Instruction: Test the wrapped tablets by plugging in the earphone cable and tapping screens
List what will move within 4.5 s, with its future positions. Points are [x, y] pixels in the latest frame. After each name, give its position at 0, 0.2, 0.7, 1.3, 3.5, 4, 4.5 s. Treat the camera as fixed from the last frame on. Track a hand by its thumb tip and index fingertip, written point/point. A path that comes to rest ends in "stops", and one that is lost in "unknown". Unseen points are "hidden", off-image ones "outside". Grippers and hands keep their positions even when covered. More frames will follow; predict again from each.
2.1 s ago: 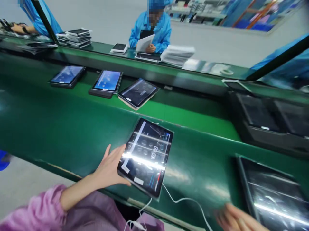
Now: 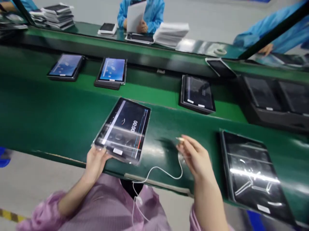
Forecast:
film-wrapped tablet: [124, 130] [120, 148] [121, 153] [124, 150] [127, 147] stops
white earphone cable: [157, 168] [157, 165] [152, 160] [152, 161] hidden hidden [157, 173]
left hand: [109, 146]/[105, 145] [94, 174]/[94, 169] [108, 133]/[108, 125] [109, 135]/[112, 123] [109, 142]/[111, 123] [109, 145]/[110, 124] [109, 147]/[112, 124]
right hand: [182, 140]/[179, 138] [160, 126]/[160, 125] [152, 126]/[152, 125] [149, 127]/[149, 126] unknown

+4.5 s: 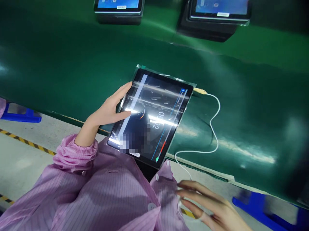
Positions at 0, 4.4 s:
film-wrapped tablet: [152, 117] [161, 141]
left hand: [132, 115]/[135, 83] [128, 154]/[118, 112]

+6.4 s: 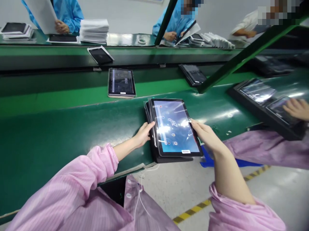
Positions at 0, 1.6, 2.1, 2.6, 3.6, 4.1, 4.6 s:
film-wrapped tablet: hidden [154, 164] [88, 160] [88, 160] [80, 164] [76, 166] [82, 161]
film-wrapped tablet on foam tray: [175, 127] [158, 117] stops
white earphone cable: [142, 180] [142, 180] [142, 180] [142, 180] [127, 185] [126, 184] [123, 166]
left hand: [157, 122]/[155, 126] [123, 138]/[129, 137] unknown
right hand: [190, 122]/[183, 121] [172, 167]/[168, 164] [107, 140]/[107, 132] [104, 145]/[106, 134] [129, 173]/[132, 163] [124, 170]/[125, 164] [111, 126]/[113, 121]

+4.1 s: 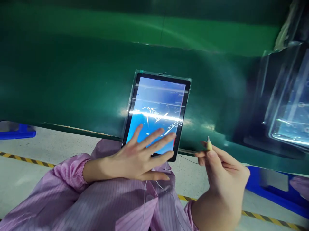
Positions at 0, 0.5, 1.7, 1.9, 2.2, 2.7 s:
white earphone cable: [186, 159] [210, 145] [193, 158] [194, 159] [187, 159] [213, 139]
left hand: [168, 179]/[170, 151] [134, 118]/[136, 99] [173, 148]/[167, 128] [189, 189]/[182, 163] [141, 138]/[148, 126] [109, 109]/[112, 93]
right hand: [204, 148]/[203, 142] [243, 77]/[242, 70] [200, 103]/[195, 101] [203, 103]/[201, 101] [193, 93]/[188, 91] outside

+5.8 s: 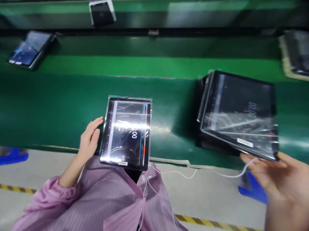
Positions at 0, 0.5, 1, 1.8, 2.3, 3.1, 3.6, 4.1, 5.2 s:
film-wrapped tablet on foam tray: hidden [231, 108] [231, 108] [231, 108] [231, 108] [231, 108] [231, 108] [231, 108] [212, 116]
white earphone cable: hidden hidden [222, 173] [209, 152] [217, 155] [213, 156] [216, 156] [211, 158] [191, 156]

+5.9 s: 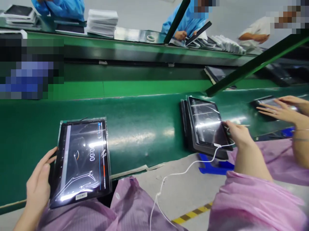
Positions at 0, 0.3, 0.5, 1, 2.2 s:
film-wrapped tablet: [82, 162] [88, 155] [90, 157] [92, 159] [92, 157]
film-wrapped tablet on foam tray: [209, 123] [201, 123] [195, 123] [173, 124] [173, 124]
white earphone cable: [186, 171] [177, 170] [169, 170] [142, 169] [128, 153]
left hand: [50, 163]/[54, 150] [59, 158]/[64, 147] [59, 152]/[63, 141] [65, 147]/[70, 136] [70, 141]/[73, 132]

